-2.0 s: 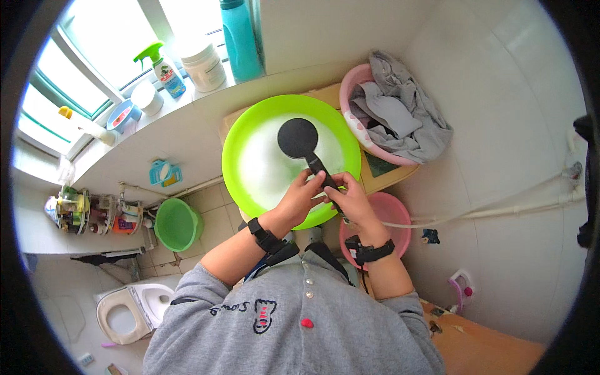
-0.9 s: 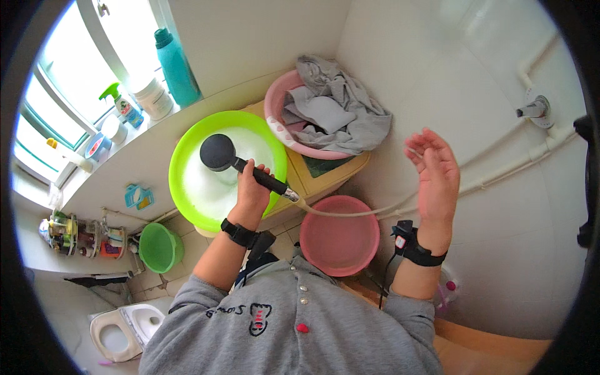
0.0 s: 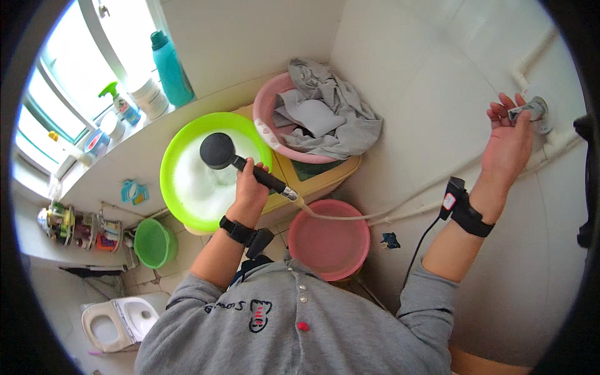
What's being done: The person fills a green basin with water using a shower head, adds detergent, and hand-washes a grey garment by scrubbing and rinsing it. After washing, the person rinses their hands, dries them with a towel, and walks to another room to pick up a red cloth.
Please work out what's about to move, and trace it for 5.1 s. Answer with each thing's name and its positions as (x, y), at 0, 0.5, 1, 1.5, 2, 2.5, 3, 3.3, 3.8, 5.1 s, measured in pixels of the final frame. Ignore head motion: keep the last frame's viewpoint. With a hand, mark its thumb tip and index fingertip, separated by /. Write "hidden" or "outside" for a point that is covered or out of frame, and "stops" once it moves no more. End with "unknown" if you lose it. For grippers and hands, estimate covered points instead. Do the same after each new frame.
left hand: (249, 159)/(250, 161) (249, 160)/(251, 163) (251, 161)/(251, 163) (252, 163)/(251, 164) (251, 165)/(253, 168) (255, 168)/(256, 162) (256, 171)/(258, 165) (255, 172)/(258, 166) (256, 171)/(259, 166) (259, 171)/(264, 169)
right hand: (527, 111)/(514, 96) (524, 104)/(514, 95) (524, 110)/(510, 96) (331, 158)/(330, 153) (276, 199)/(281, 188) (278, 197)/(283, 185) (282, 199)/(286, 187) (282, 201)/(287, 190) (283, 202)/(288, 190) (274, 206)/(280, 200)

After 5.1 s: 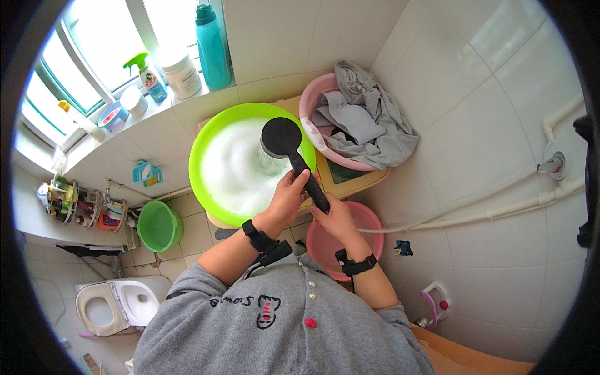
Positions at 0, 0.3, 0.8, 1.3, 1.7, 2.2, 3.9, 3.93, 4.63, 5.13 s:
black handheld shower head: (294, 157) (294, 154) (285, 156) (287, 150) (283, 152) (332, 144) (263, 158) (265, 158) (273, 159) (332, 159)
left hand: (307, 172)/(309, 170) (310, 175)/(311, 170) (303, 169)/(305, 165) (302, 165)/(305, 163) (298, 166)/(301, 163) (342, 154)/(344, 149) (265, 165)/(277, 160) (266, 166)/(278, 161) (274, 166)/(287, 164) (325, 176)/(332, 170)
right hand: (313, 208)/(318, 202) (309, 205)/(317, 202) (315, 201)/(321, 193) (314, 199)/(321, 191) (311, 200)/(317, 190) (486, 162)/(524, 154) (280, 173)/(274, 182) (280, 170)/(275, 182) (282, 173)/(280, 188) (338, 189)/(349, 179)

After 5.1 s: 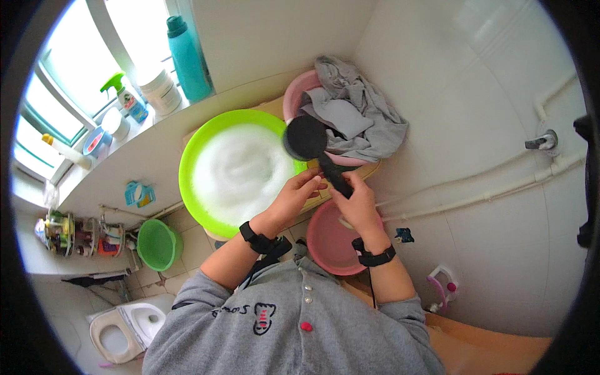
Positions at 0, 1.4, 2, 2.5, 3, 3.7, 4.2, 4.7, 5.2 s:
black handheld shower head: (322, 159) (357, 132) (343, 128) stops
pale blue-grey and black small garments: (338, 116) (326, 77) (237, 163) (237, 169) (258, 172) (260, 177) (260, 173) (263, 175) (259, 168)
left hand: (318, 178)/(324, 170) (311, 55)/(313, 66) (221, 157)/(226, 150) (226, 182)/(213, 152) (203, 173)/(205, 154) (241, 205)/(246, 201) (253, 209)/(259, 193) (247, 202)/(250, 191) (234, 168)/(238, 164)
right hand: (332, 189)/(343, 177) (357, 145)/(359, 136) (352, 139)/(359, 125) (242, 192)/(229, 168) (259, 189)/(248, 168) (265, 186)/(251, 171) (269, 183)/(259, 178) (268, 189)/(261, 185) (270, 173)/(255, 161)

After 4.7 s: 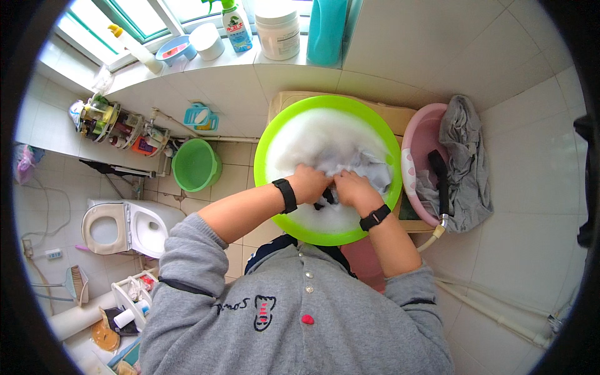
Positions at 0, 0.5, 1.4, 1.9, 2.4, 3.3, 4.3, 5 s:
pale blue-grey and black small garments: (344, 174) (348, 172) (346, 147) (330, 165) (342, 173) (332, 164) (332, 164) hidden
large grey garment: (465, 165) (465, 165) (465, 165) (465, 165) (470, 154) (452, 162) (440, 100) (334, 159)
left hand: (316, 194)/(325, 184) (326, 163)/(332, 160) (332, 156)/(332, 107) (298, 170)/(313, 154) (347, 174)/(361, 157) (422, 179)/(429, 169) (394, 85)/(376, 56) (253, 150)/(264, 119)
right hand: (342, 192)/(336, 182) (356, 183)/(347, 162) (381, 139)/(374, 118) (350, 184)/(354, 157) (447, 154)/(453, 142) (476, 160)/(482, 152) (548, 114)/(546, 91) (330, 234)/(334, 218)

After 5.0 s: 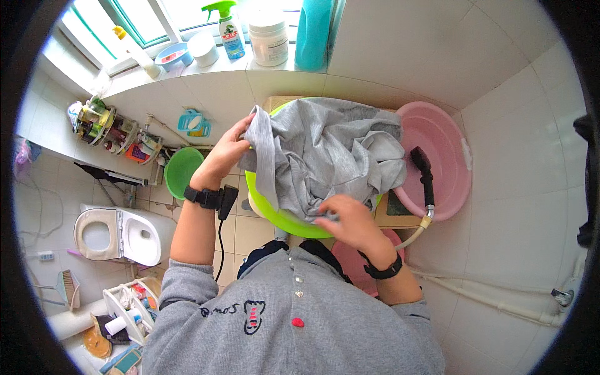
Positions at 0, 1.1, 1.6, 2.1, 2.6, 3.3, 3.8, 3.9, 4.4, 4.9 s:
large grey garment: (323, 157) (317, 162) (307, 165) (294, 169) (312, 159) (317, 162) (317, 166) (316, 165) (308, 158) (302, 162)
left hand: (247, 146)/(258, 118) (282, 190)/(261, 160) (266, 193)/(256, 191) (259, 194)/(250, 187) (266, 200)/(250, 195) (272, 202)/(262, 197) (276, 192)/(268, 188) (276, 191)/(266, 187) (301, 169)/(285, 158) (291, 173)/(265, 167)
right hand: (321, 223)/(325, 208) (339, 141)/(343, 115) (354, 114)/(360, 110) (349, 117)/(357, 115) (334, 126)/(339, 123) (354, 129)/(359, 126) (365, 137)/(373, 136) (365, 136)/(373, 134) (332, 134)/(343, 129) (323, 135)/(317, 105)

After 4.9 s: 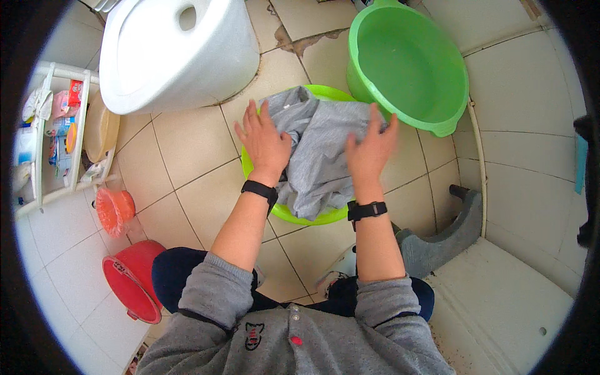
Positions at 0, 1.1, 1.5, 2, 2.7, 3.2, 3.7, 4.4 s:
large grey garment: (317, 152) (307, 170) (317, 155) (308, 149) (311, 154) (308, 156) (316, 160) (314, 159)
left hand: (288, 132)/(271, 105) (305, 162)/(306, 130) (308, 141)/(302, 123) (299, 127)/(282, 94) (307, 161)/(308, 127) (302, 171)/(302, 135) (305, 168)/(302, 158) (307, 171)/(305, 145)
right hand: (350, 134)/(376, 109) (316, 163)/(326, 148) (330, 122)/(337, 118) (319, 123)/(329, 93) (315, 159)/(316, 129) (319, 155)/(319, 138) (324, 172)/(318, 142) (319, 151)/(320, 139)

